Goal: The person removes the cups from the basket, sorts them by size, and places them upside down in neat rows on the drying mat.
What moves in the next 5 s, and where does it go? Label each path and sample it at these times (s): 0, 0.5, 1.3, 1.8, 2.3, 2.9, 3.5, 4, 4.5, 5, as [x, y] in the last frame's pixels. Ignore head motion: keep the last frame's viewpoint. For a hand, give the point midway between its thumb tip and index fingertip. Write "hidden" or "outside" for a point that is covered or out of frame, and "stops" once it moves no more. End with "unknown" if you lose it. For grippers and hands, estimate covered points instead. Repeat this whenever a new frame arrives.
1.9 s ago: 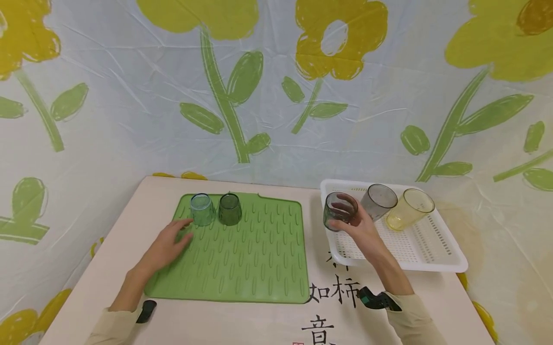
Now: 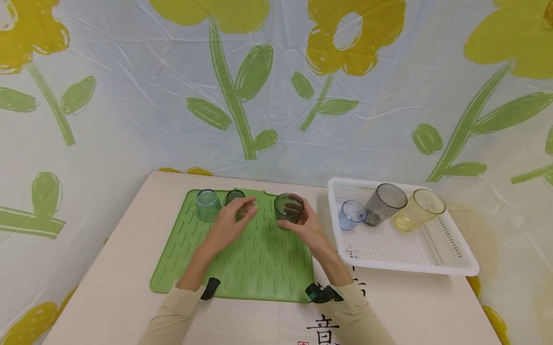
small gray cup: [289, 211] [276, 213] [274, 217] [278, 215] [277, 216] [274, 213] [276, 208] [273, 204] [270, 205] [267, 206]
left hand: [258, 206] [272, 207] [277, 211] [270, 210] [269, 218] [265, 220] [244, 220] [225, 222] [204, 222] [192, 220]
right hand: [285, 209] [274, 213] [271, 221] [278, 218] [280, 212] [273, 206] [273, 204] [270, 199] [268, 198] [265, 199]

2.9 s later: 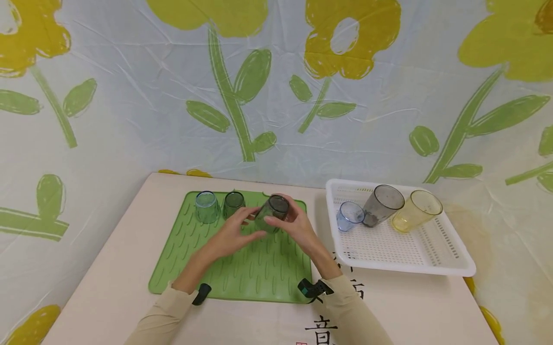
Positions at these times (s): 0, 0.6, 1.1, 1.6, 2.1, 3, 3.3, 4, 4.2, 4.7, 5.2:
small gray cup: [272, 214] [274, 209] [271, 205] [268, 206] [266, 207] [262, 208] stops
left hand: [263, 222] [243, 221] [224, 223] [203, 223] [192, 222] [185, 222] stops
right hand: [271, 207] [272, 205] [269, 201] [267, 200] [264, 201] [258, 204] [262, 206] [277, 207] [283, 205] [306, 198] [340, 192]

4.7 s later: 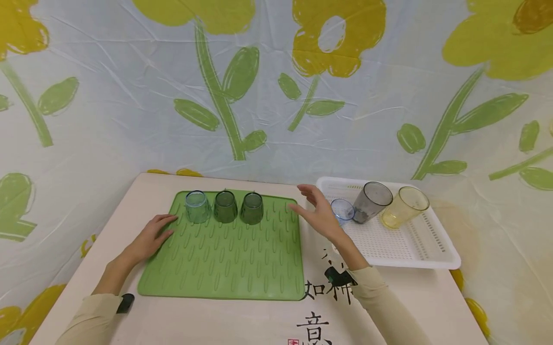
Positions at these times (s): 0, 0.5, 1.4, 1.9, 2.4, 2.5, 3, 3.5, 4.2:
right hand: [296, 196] [330, 189] [333, 205] [335, 213] [336, 213] [335, 213] [336, 212] [337, 212] [337, 204]

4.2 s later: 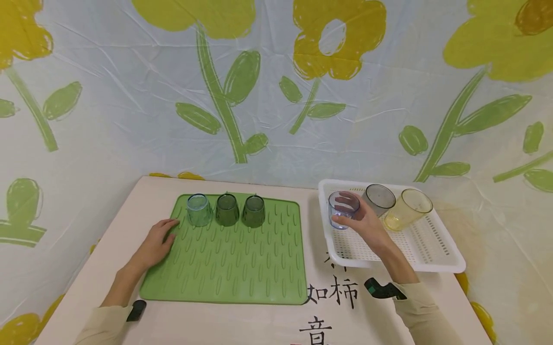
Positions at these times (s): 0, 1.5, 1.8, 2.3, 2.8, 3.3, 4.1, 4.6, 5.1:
small blue cup: [342, 210] [293, 215] [283, 219] [272, 223] [265, 226] [262, 227] [268, 226] [270, 224] [273, 222]
left hand: [177, 229] [223, 222] [235, 219] [259, 215] [270, 221] [265, 221] [260, 229] [263, 234] [256, 231]
right hand: [339, 207] [289, 215] [278, 219] [266, 223] [263, 226] [263, 231] [270, 225] [270, 220] [271, 217]

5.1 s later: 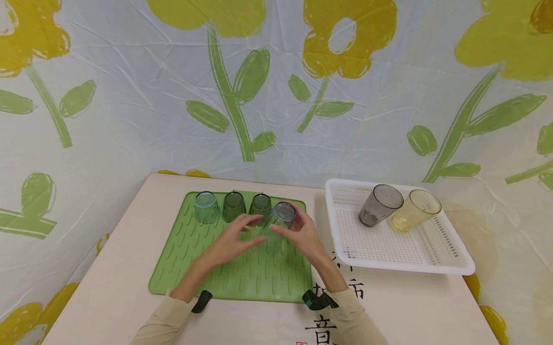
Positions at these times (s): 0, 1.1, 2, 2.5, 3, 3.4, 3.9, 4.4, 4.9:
small blue cup: [280, 219] [291, 208] stops
left hand: [263, 229] [219, 225] [189, 223] stops
right hand: [278, 215] [288, 202] [287, 204] [289, 202] [301, 198] [315, 193] [343, 186] [372, 184] [385, 191]

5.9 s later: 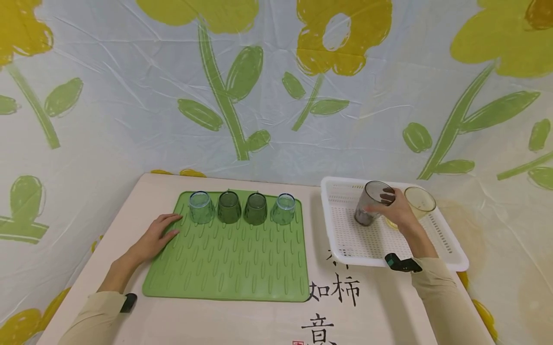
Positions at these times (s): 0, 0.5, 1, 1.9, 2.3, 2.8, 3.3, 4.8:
tall gray cup: [372, 203] [374, 200] [375, 200] [366, 197] [353, 196] [332, 200] [313, 205] [273, 224]
left hand: [179, 225] [179, 225] [179, 225] [180, 225] [183, 225] [194, 225] [215, 223] [267, 219]
right hand: [378, 198] [380, 194] [380, 190] [372, 190] [359, 190] [337, 194] [318, 200] [273, 218]

